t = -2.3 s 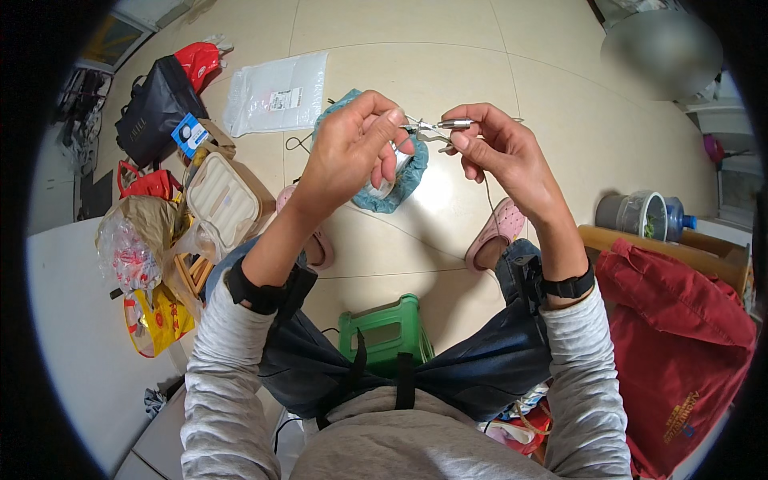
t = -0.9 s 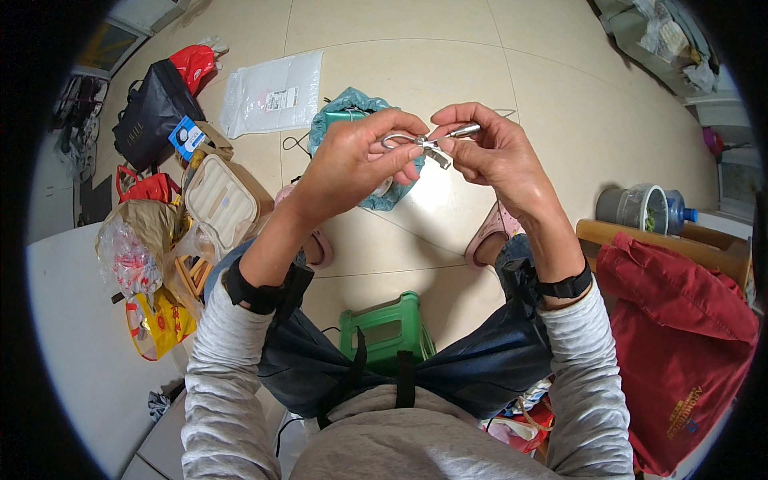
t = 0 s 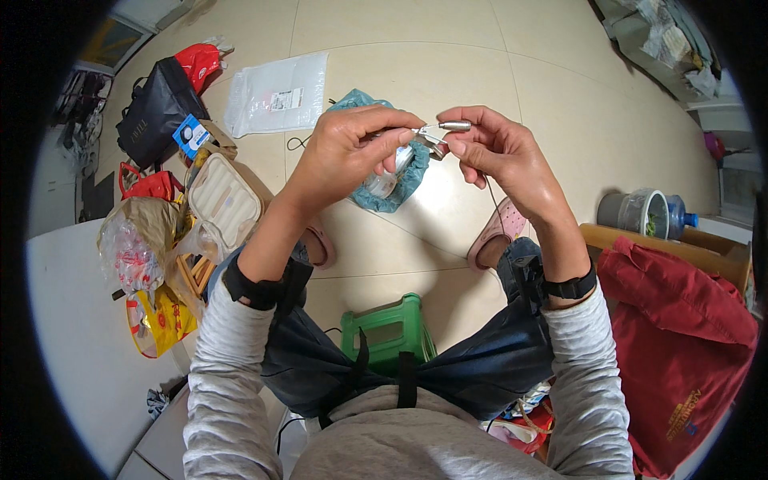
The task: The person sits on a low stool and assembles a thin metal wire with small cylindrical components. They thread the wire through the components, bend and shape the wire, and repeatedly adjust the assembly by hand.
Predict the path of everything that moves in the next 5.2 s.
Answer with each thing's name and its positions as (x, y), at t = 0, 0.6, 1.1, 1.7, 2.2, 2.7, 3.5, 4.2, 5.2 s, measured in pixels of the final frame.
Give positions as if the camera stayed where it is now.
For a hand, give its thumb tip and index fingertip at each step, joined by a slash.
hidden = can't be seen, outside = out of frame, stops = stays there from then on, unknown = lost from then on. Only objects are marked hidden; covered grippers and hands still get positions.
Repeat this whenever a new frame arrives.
thin metal wire: (487, 182) (479, 161) (469, 157) (448, 149) (530, 133) (498, 122) (454, 131) (468, 152) (477, 109)
small tapered metal cylinder: (455, 125) (451, 125) (453, 127) (445, 128) (450, 137) (440, 126) (423, 143) (409, 142) (428, 121)
silver metal clipper tool: (422, 134) (403, 125) (406, 136) (396, 134) (407, 142) (392, 136) (413, 152) (382, 143) (402, 134)
left hand: (407, 139)/(419, 130) (398, 127)/(407, 123) (410, 150)/(419, 122) (411, 147)/(412, 136) (422, 151)/(421, 148) (416, 141)/(419, 135) (430, 158)/(429, 145) (407, 152)/(412, 136) (404, 144)/(409, 123)
right hand: (450, 143)/(445, 124) (468, 129)/(457, 128) (470, 125)/(461, 134) (461, 129)/(453, 138) (447, 146)/(461, 121) (475, 123)/(481, 97) (485, 120)/(481, 117) (502, 161)/(518, 140) (531, 103)/(531, 92)

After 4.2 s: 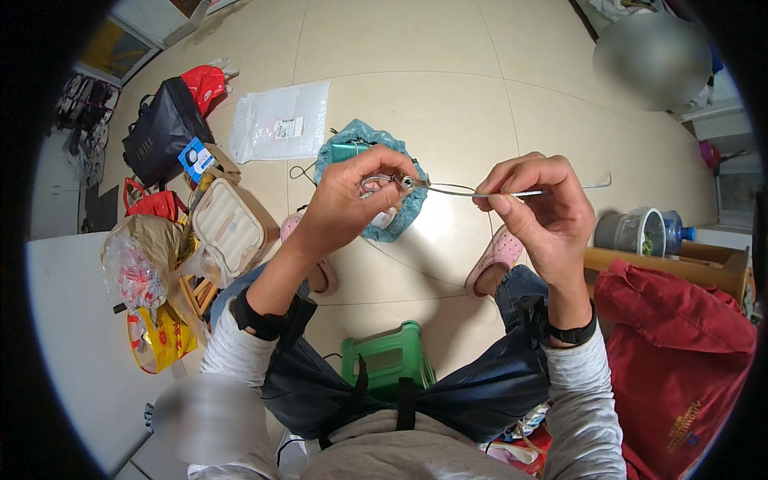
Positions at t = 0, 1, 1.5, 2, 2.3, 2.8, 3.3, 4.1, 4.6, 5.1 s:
thin metal wire: (461, 193) (471, 148) (485, 141) (465, 158) (423, 182) (434, 185) (446, 155) (441, 186) (445, 181) (432, 210)
small tapered metal cylinder: (407, 181) (424, 160) (450, 152) (439, 163) (448, 178) (449, 188) (410, 139) (422, 179) (428, 173) (410, 191)
silver metal clipper tool: (382, 182) (400, 174) (398, 179) (389, 188) (398, 190) (408, 197) (385, 174) (391, 173) (392, 170) (398, 190)
left hand: (404, 191)/(410, 176) (402, 183)/(407, 163) (391, 183)/(402, 173) (408, 180)/(412, 175) (411, 191)/(410, 181) (411, 192)/(411, 187) (382, 145)/(385, 144) (398, 180)/(405, 171) (400, 175)/(411, 164) (394, 177)/(412, 180)
right hand: (492, 203)/(506, 183) (522, 140)/(523, 129) (535, 137)/(533, 128) (488, 157)/(484, 156) (452, 185)/(449, 165) (457, 187)/(453, 184) (465, 172)/(452, 178) (451, 189)/(451, 193) (458, 182)/(449, 190) (442, 229)/(438, 217)

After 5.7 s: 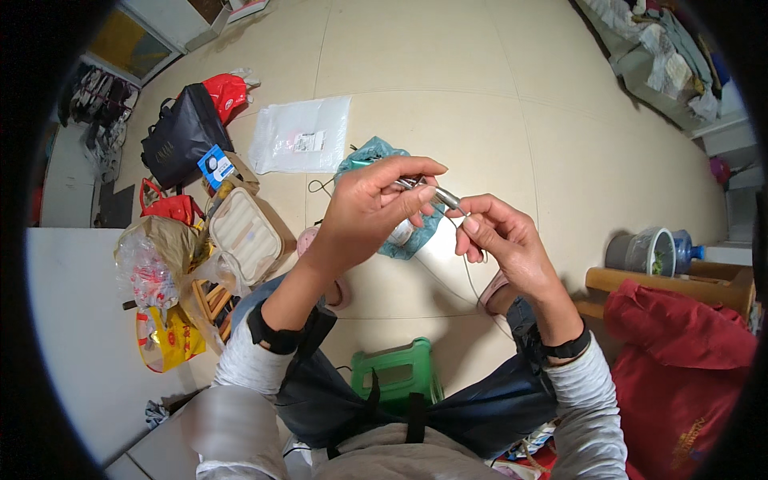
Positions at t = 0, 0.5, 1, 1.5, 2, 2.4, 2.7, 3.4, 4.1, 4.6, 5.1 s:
thin metal wire: (463, 216) (462, 254) (462, 257) (469, 267) (472, 266) (467, 268) (485, 272) (482, 259) (452, 256) (480, 261) (475, 252)
small tapered metal cylinder: (446, 197) (451, 203) (453, 201) (462, 212) (467, 209) (473, 214) (470, 202) hidden hidden hidden hidden
silver metal clipper tool: (410, 185) (415, 186) (427, 184) (434, 196) (440, 184) (449, 180) (441, 190) (464, 187) (443, 183) (443, 188) (431, 185)
left hand: (430, 192)/(438, 169) (410, 190)/(423, 148) (426, 195)/(433, 150) (430, 197)/(435, 181) (422, 178)/(433, 158) (433, 172)/(439, 149) (439, 180)/(446, 171) (460, 198)/(464, 173) (446, 192)/(444, 169) (430, 175)/(428, 174) (440, 161)/(443, 146)
right hand: (468, 217)/(453, 216) (459, 208)/(450, 199) (463, 205)/(453, 203) (449, 223)/(451, 222) (452, 216)/(454, 215) (457, 220)/(455, 211) (464, 209)/(461, 215) (461, 211)/(470, 213) (451, 211)/(448, 216) (455, 213)/(454, 223) (449, 198)/(438, 196)

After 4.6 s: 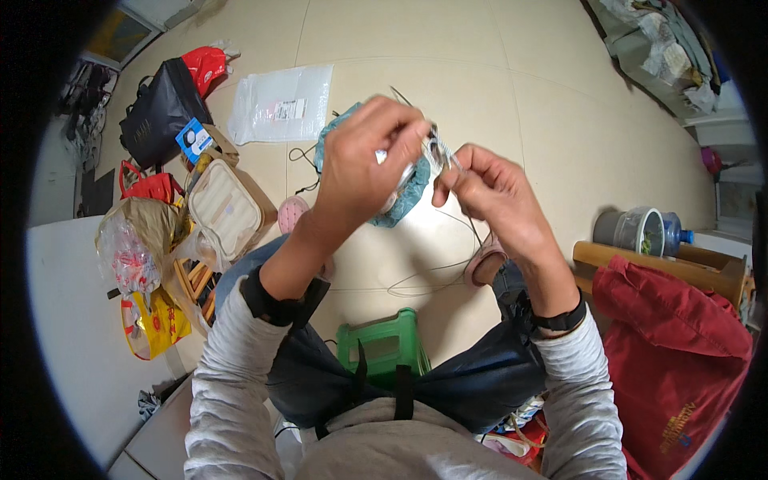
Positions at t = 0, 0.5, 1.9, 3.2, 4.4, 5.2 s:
thin metal wire: (472, 226) (466, 216) (455, 231) (451, 166) (372, 151) (380, 162)
small tapered metal cylinder: hidden hidden (476, 179) (472, 173) (462, 182) (460, 190)
silver metal clipper tool: (431, 146) (418, 144) (421, 172) (407, 155) hidden hidden
left hand: (417, 132)/(415, 131) (428, 118)/(432, 103) (443, 182)/(447, 168) (437, 165)/(434, 154) (441, 175)/(433, 176) (436, 193)/(437, 190)
right hand: (444, 173)/(443, 184) (437, 158)/(425, 157) (483, 192)/(471, 173) (479, 187)/(479, 171) (466, 195)/(461, 183) (469, 188)/(466, 192)

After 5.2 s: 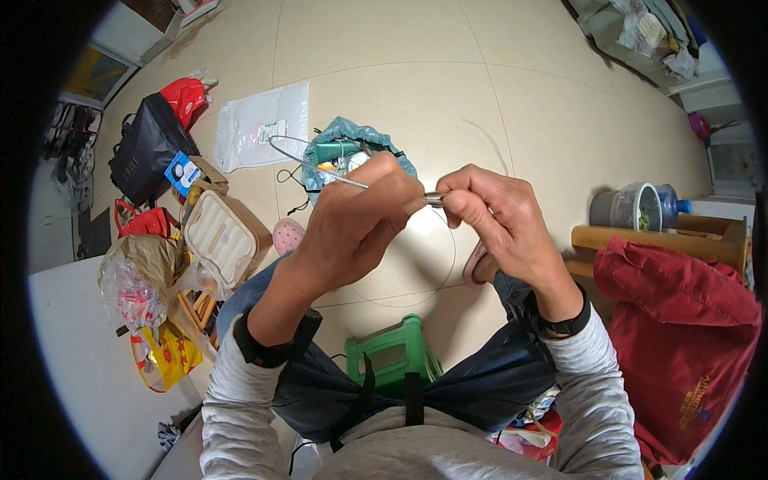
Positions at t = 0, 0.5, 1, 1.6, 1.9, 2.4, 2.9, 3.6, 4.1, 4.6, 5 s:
thin metal wire: (353, 182) (338, 170) (334, 167) (337, 164) (335, 169) (342, 172) (423, 183) (657, 204) (651, 214) (667, 239) (666, 165)
small tapered metal cylinder: (436, 199) (433, 185) (430, 185) (433, 185) (429, 184) (433, 189) (441, 184) (547, 124) (544, 118) (559, 124) (567, 135)
left hand: (411, 206)/(411, 203) (407, 188)/(400, 189) (406, 189)/(399, 191) (406, 187)/(399, 189) (404, 181)/(396, 186) (414, 184)/(403, 192) (402, 178)/(403, 142) (511, 118)/(525, 106) (554, 150)/(570, 118) (570, 151)/(577, 115) (579, 163)/(573, 121)
right hand: (444, 196)/(443, 200) (443, 195)/(444, 194) (439, 193)/(438, 186) (440, 189)/(443, 190) (441, 188)/(444, 199) (436, 184)/(436, 211) (444, 190)/(455, 187) (667, 178)/(637, 114) (616, 173)/(667, 148) (602, 168)/(670, 163) (658, 147)/(658, 136)

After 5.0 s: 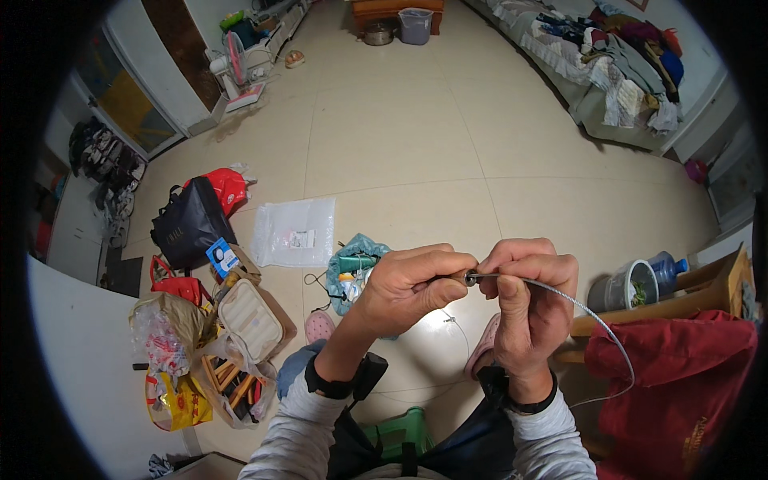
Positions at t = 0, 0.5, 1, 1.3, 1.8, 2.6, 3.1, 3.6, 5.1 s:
thin metal wire: (530, 282) (536, 256) (527, 256) (514, 292) (508, 300) (462, 260) (479, 257) (475, 251) (450, 252)
small tapered metal cylinder: (466, 277) (467, 264) (465, 261) (457, 268) (459, 272) (478, 227) (491, 221) (491, 216) (464, 225)
left hand: (469, 293)/(473, 266) (469, 281)/(470, 254) (446, 277)/(453, 249) (438, 276)/(443, 246) (439, 277)/(446, 252) (452, 275)/(467, 278) (467, 276)/(478, 290) (466, 275)/(476, 286) (443, 259)/(453, 275)
right hand: (498, 282)/(510, 270) (519, 255)/(518, 247) (486, 273)/(497, 240) (457, 286)/(474, 252) (457, 288)/(469, 255) (498, 224)/(465, 229) (508, 218)/(479, 229) (506, 215)/(478, 216) (484, 216)/(453, 217)

